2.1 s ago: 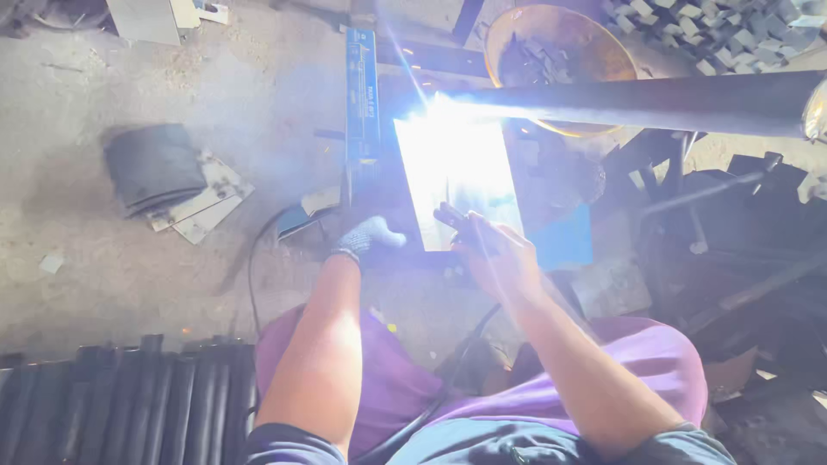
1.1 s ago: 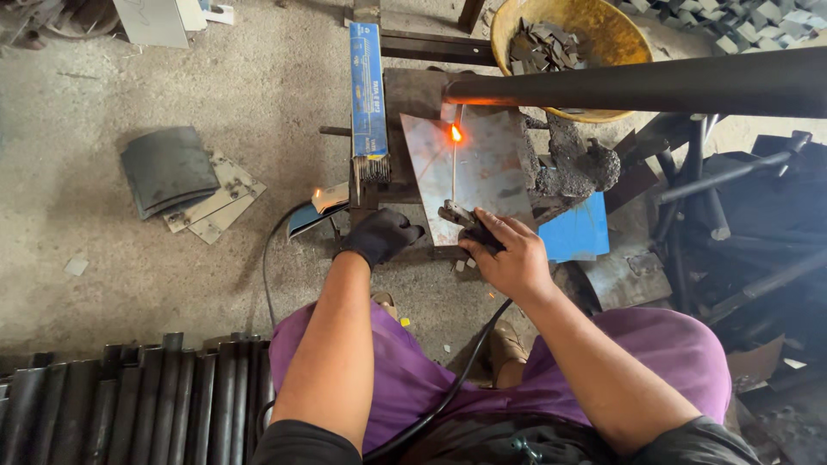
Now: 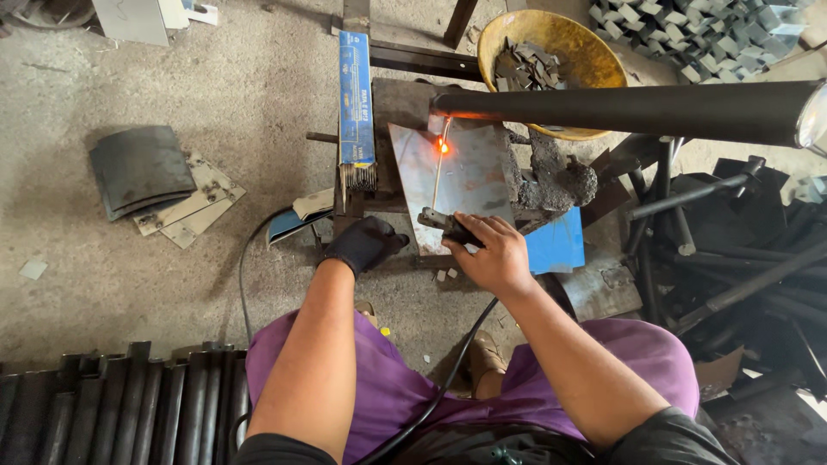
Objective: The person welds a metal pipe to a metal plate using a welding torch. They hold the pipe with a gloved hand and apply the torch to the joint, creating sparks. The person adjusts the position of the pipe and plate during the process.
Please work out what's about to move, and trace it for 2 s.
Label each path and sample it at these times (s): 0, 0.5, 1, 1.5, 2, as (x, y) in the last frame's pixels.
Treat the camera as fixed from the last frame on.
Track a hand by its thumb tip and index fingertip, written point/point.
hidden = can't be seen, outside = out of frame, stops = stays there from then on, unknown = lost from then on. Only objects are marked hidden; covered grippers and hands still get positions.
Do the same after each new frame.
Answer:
black welding electrode holder with rod: (451, 227) (452, 226) (451, 224) (449, 223) (533, 243)
left hand: (408, 240)/(390, 245) (406, 243)/(391, 246) (403, 244)/(387, 245) (400, 243)/(383, 246) (386, 225)/(376, 230)
right hand: (447, 243)/(459, 214) (447, 242)/(457, 213) (446, 238)/(457, 211) (444, 236)/(456, 208) (526, 250)/(530, 218)

